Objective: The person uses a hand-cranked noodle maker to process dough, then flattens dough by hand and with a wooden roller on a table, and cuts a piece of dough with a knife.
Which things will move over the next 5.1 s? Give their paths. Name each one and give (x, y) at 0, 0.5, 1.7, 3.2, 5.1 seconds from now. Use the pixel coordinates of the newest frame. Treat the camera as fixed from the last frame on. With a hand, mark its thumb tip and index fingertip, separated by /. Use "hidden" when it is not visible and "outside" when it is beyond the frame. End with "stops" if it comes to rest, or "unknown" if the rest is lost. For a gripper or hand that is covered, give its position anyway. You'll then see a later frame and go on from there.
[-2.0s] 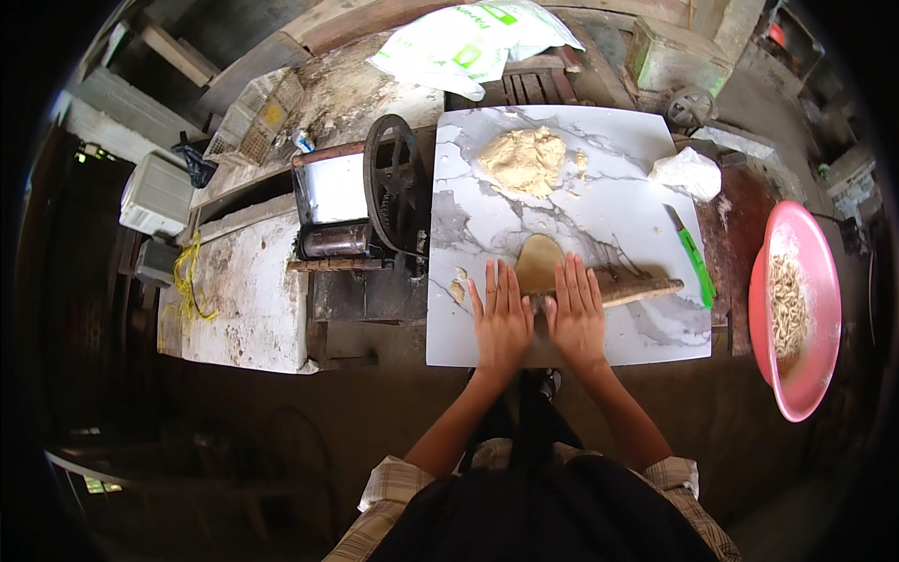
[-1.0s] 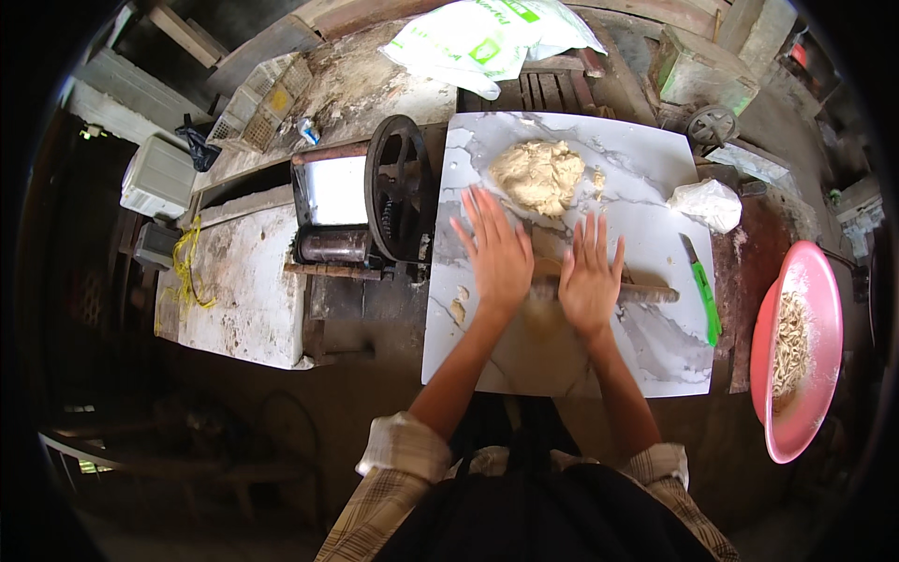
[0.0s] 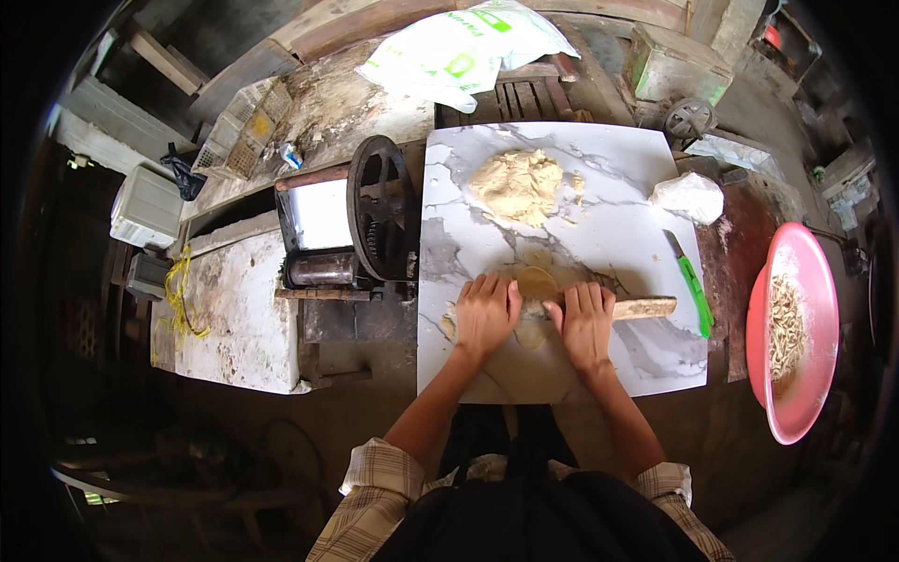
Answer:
wooden rolling pin: (576, 308) (576, 277) (574, 280) (639, 282) (642, 283)
green-handled knife: (691, 282) (691, 282) (691, 282) (691, 282) (585, 286)
left hand: (512, 287)/(508, 287) (507, 213)/(495, 214) (508, 241)/(500, 238) (616, 263)/(617, 232) (522, 334)/(515, 297)
right hand: (546, 304)/(563, 297) (560, 242)/(573, 206) (555, 251)/(564, 224) (618, 293)/(641, 278) (572, 294)/(534, 277)

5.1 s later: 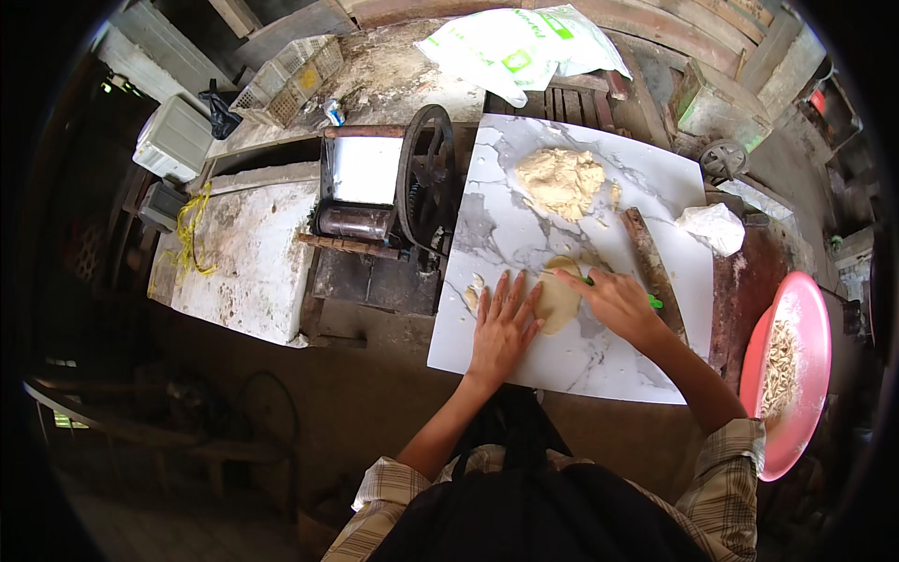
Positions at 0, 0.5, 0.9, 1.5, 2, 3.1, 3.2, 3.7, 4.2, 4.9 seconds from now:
green-handled knife: (607, 287) (613, 288) (661, 312) (611, 282) (615, 282) (599, 317) (589, 321) (576, 327) (559, 365) (612, 308)
rounded dough offcut: hidden (561, 264) (561, 264) (559, 262) (577, 205) (571, 199) stops
left hand: (538, 322)/(539, 284) (536, 322)/(539, 285) (535, 309)/(532, 279) (550, 260)/(546, 248) (568, 203)/(562, 193) (561, 292)/(571, 273) (561, 291)/(571, 272) (564, 288)/(571, 274) (565, 292)/(574, 276) (579, 287)/(580, 277)
right hand: (592, 292)/(561, 268) (598, 295)/(569, 273) (651, 314)/(627, 285) (587, 271)/(590, 243) (577, 211)/(587, 212) (597, 318)/(612, 280) (586, 331)/(604, 285) (572, 337)/(592, 290) (549, 383)/(574, 337) (603, 312)/(624, 280)

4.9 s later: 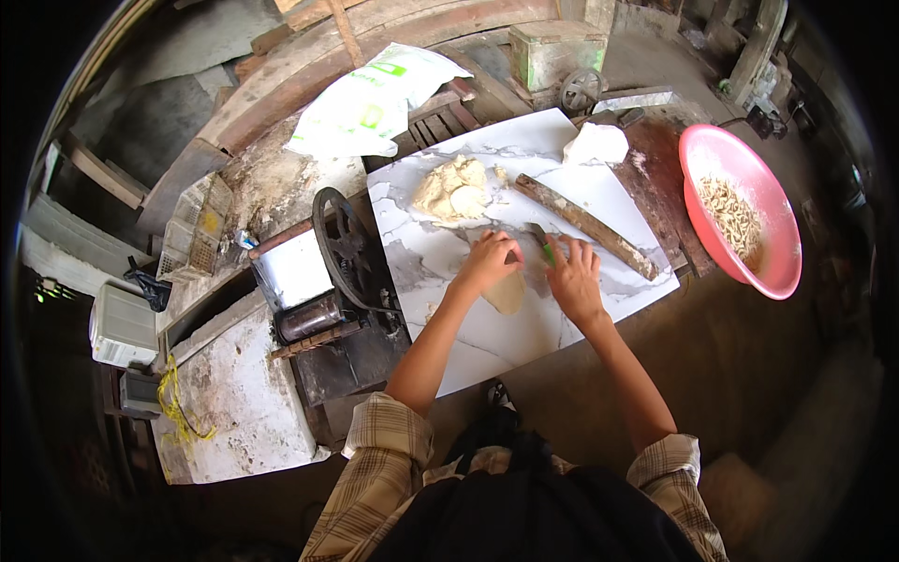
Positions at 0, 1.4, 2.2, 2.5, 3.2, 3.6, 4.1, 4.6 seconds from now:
green-handled knife: (555, 263) (550, 255) (507, 301) (507, 304) (558, 315) (570, 248) (551, 243) (531, 238)
thin dough strip: hidden hidden hidden hidden (481, 285) (483, 284) (468, 201) hidden
left hand: (520, 266)/(516, 258) (485, 290)/(474, 281) (490, 299)/(484, 273) (487, 301)/(485, 274) (492, 294)/(482, 268) (490, 284)/(481, 268) (464, 200)/(458, 199) (489, 235)/(465, 218)
right hand: (552, 271)/(551, 236) (554, 273)/(561, 253) (512, 322)/(506, 276) (509, 331)/(505, 283) (556, 338)/(562, 301) (570, 258)/(571, 230) (473, 200)/(478, 190) (520, 227)/(531, 213)

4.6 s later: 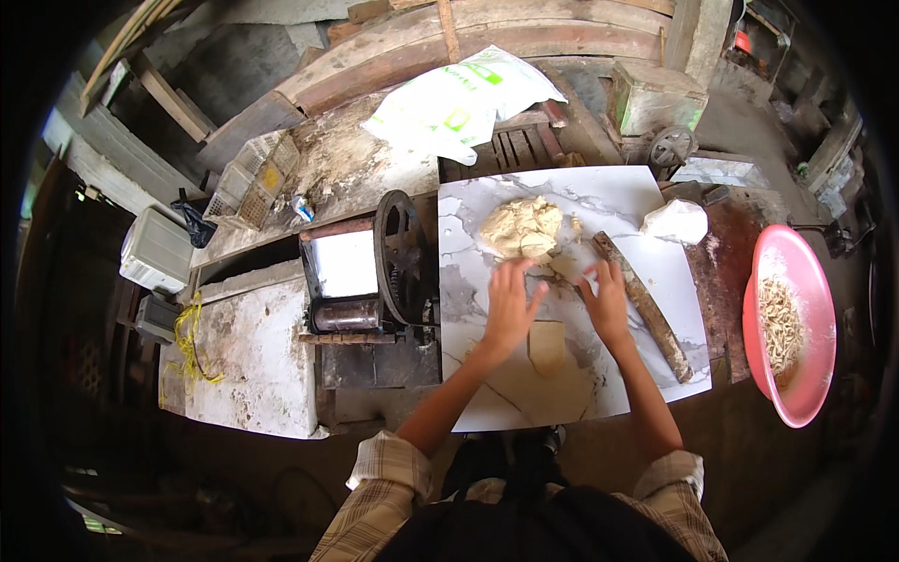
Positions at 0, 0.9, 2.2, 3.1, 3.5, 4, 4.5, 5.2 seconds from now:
green-handled knife: (584, 296) (588, 350) (638, 340) (605, 333) stops
small dough offcut: hidden (547, 363) (541, 369) (547, 345) (532, 235) (537, 252) hidden hidden
left hand: (544, 285)/(525, 260) (570, 403)/(540, 367) (550, 388)/(536, 366) (540, 348)/(537, 339) (530, 240)/(519, 230) (538, 327)/(539, 300) (532, 332)/(537, 303) (539, 334)/(544, 298)
right hand: (576, 283)/(591, 271) (600, 356)/(562, 344) (641, 349)/(615, 329) (549, 345)/(551, 335) (535, 242)/(548, 235) (559, 324)/(559, 297) (557, 333)/(552, 309) (552, 333)/(552, 322)

